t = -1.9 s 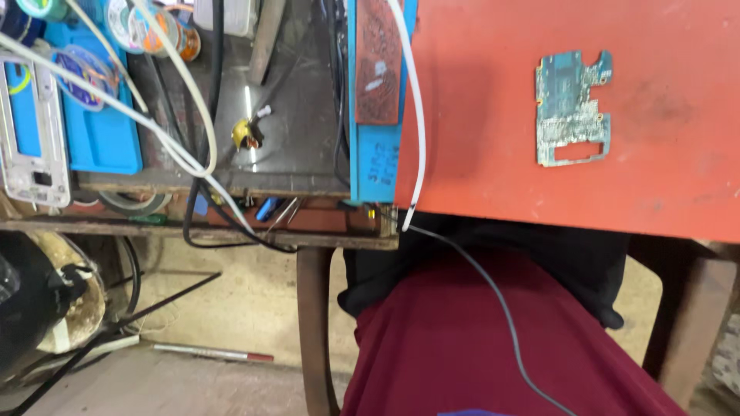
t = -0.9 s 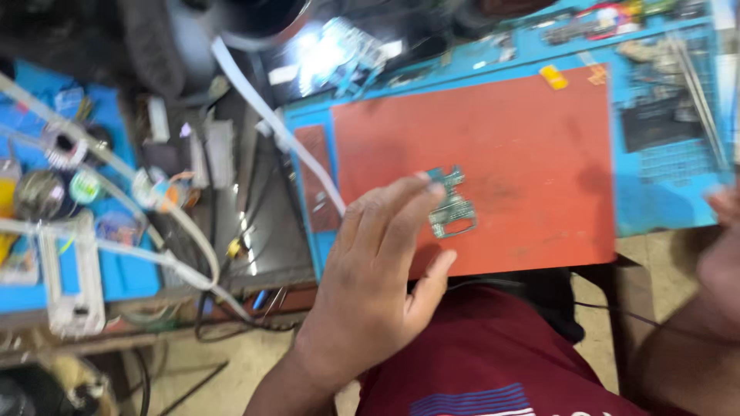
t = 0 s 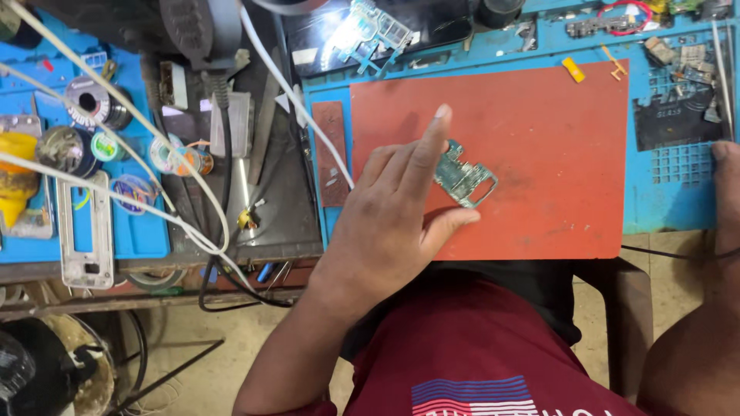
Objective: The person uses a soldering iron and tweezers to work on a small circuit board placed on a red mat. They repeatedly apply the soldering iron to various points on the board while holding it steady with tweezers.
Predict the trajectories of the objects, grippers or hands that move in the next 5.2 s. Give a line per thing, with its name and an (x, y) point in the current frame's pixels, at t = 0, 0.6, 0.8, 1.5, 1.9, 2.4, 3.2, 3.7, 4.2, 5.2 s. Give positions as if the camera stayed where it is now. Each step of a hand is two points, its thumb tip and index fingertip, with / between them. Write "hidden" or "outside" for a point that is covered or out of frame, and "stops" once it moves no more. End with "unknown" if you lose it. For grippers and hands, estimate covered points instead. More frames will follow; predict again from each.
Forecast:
small green circuit board: (462, 177) (462, 177) (462, 177) (460, 165) stops
orange-handled soldering iron: (734, 225) (683, 317) (590, 208) (591, 241) (574, 210) (558, 221) (555, 221) (553, 219) (623, 259) (602, 133)
metal tweezers: (723, 79) (556, 296) (515, 275) (382, 206) (387, 205) stops
left hand: (476, 222)/(441, 110) (498, 291)/(523, 257) (395, 217)/(394, 202) (417, 202)/(408, 186) (420, 201)/(408, 190) (421, 199)/(410, 188) (421, 198)/(409, 187) (420, 197)/(408, 186) (418, 196)/(409, 183) (418, 187)/(408, 176)
right hand: (683, 183)/(715, 168) (588, 323)/(633, 302) (522, 246)/(559, 196) (557, 223)/(551, 195) (511, 191)/(523, 167) (497, 193)/(507, 178) (494, 190)/(508, 173) (491, 187)/(504, 171) (552, 224)/(560, 196) (546, 148)/(546, 114)

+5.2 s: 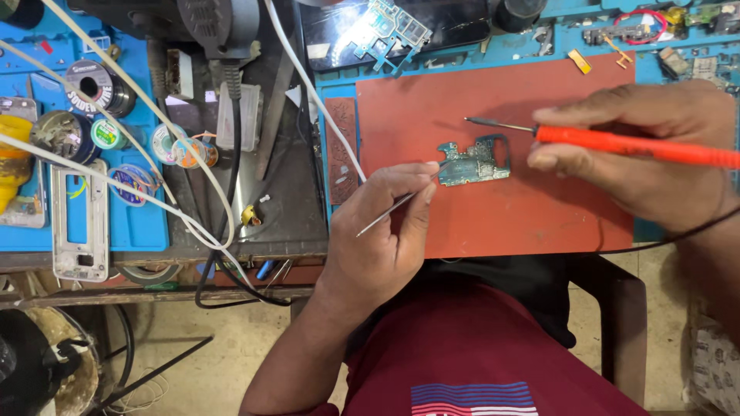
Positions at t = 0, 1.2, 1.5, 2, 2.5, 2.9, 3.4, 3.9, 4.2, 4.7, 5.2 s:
orange-handled soldering iron: (613, 142) (547, 234) (540, 233) (543, 234) (544, 229) (545, 228) (540, 227) (538, 225) (545, 224) (550, 226) (539, 229)
right hand: (557, 155)/(557, 121) (493, 206)/(503, 187) (495, 209)/(501, 186) (494, 210)/(502, 183) (493, 205)/(500, 181) (494, 206)/(504, 180) (493, 204)/(503, 179) (493, 201)/(501, 175) (494, 200)/(503, 174) (497, 202)/(507, 177) (488, 206)/(497, 182)

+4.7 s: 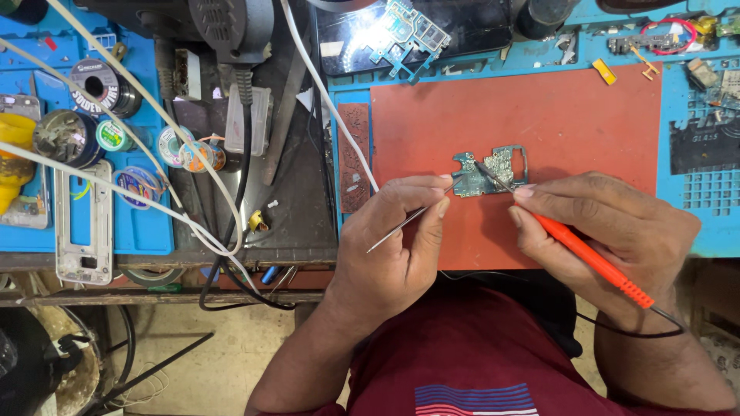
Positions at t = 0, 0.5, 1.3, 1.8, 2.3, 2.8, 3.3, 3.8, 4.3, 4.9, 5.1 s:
right hand: (514, 213)/(526, 188) (505, 218)/(516, 194) (506, 217)/(517, 193) (505, 218)/(517, 195) (506, 220)/(518, 198) (508, 215)/(520, 193) (510, 214)/(524, 193) (516, 196)/(534, 184) stops

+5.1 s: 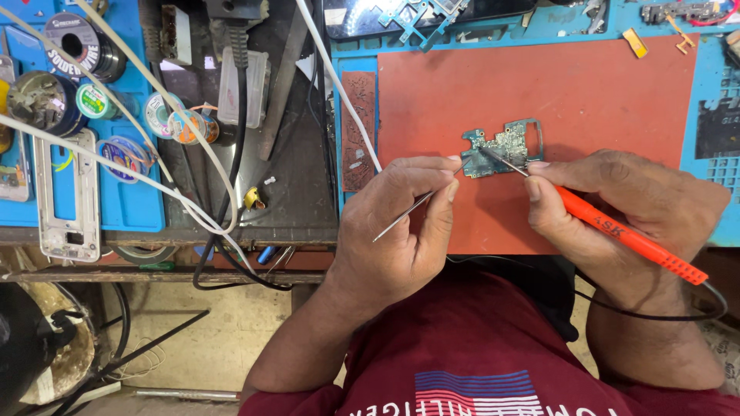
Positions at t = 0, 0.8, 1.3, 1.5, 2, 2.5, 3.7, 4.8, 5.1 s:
orange-handled soldering iron: (598, 220) (601, 218) (604, 221) (603, 218) (604, 218) (602, 219) (600, 219) (601, 224) (632, 233)
right hand: (526, 177)/(553, 167) (529, 179)/(554, 165) (531, 176)/(554, 165) (533, 172)/(558, 168) (537, 174)/(557, 167) (534, 177)/(554, 164) (531, 177)/(555, 165) (531, 177)/(552, 166) (555, 183)/(572, 168)

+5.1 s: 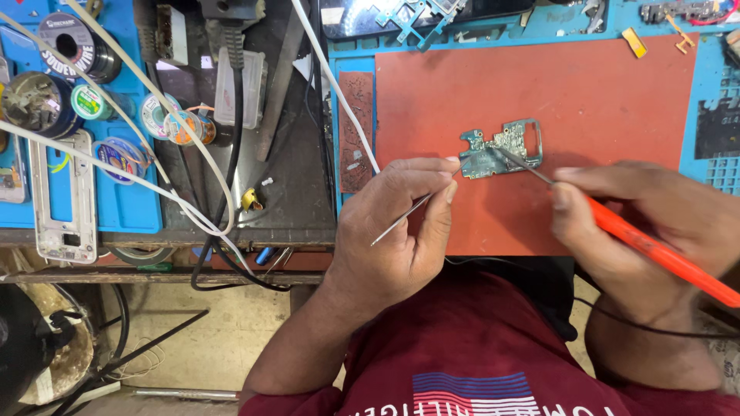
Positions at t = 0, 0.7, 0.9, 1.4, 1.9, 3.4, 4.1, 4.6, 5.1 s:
orange-handled soldering iron: (630, 235) (611, 231) (610, 230) (605, 231) (607, 224) (600, 223) (603, 228) (600, 234) (605, 234)
right hand: (553, 184)/(571, 168) (548, 184)/(566, 175) (547, 182)/(565, 176) (545, 187)/(564, 177) (545, 181)/(564, 173) (542, 182)/(559, 172) (542, 187)/(559, 175) (539, 192)/(557, 185) (543, 196)/(560, 187)

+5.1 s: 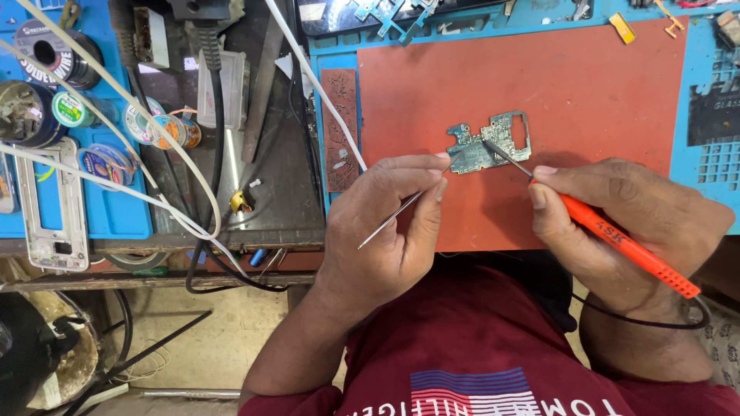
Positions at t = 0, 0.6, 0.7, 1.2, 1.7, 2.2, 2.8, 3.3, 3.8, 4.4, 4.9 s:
orange-handled soldering iron: (597, 224) (575, 261) (566, 260) (565, 260) (564, 258) (566, 259) (560, 257) (566, 257) (572, 255) (574, 256) (622, 229)
right hand: (534, 187)/(551, 178) (529, 226)/(549, 216) (521, 224)/(540, 216) (516, 221)/(534, 211) (513, 220)/(531, 210) (511, 220)/(529, 210) (510, 220)/(527, 210) (516, 218)/(533, 210) (518, 215)/(535, 211) (527, 216)/(543, 208) (555, 194)/(570, 185)

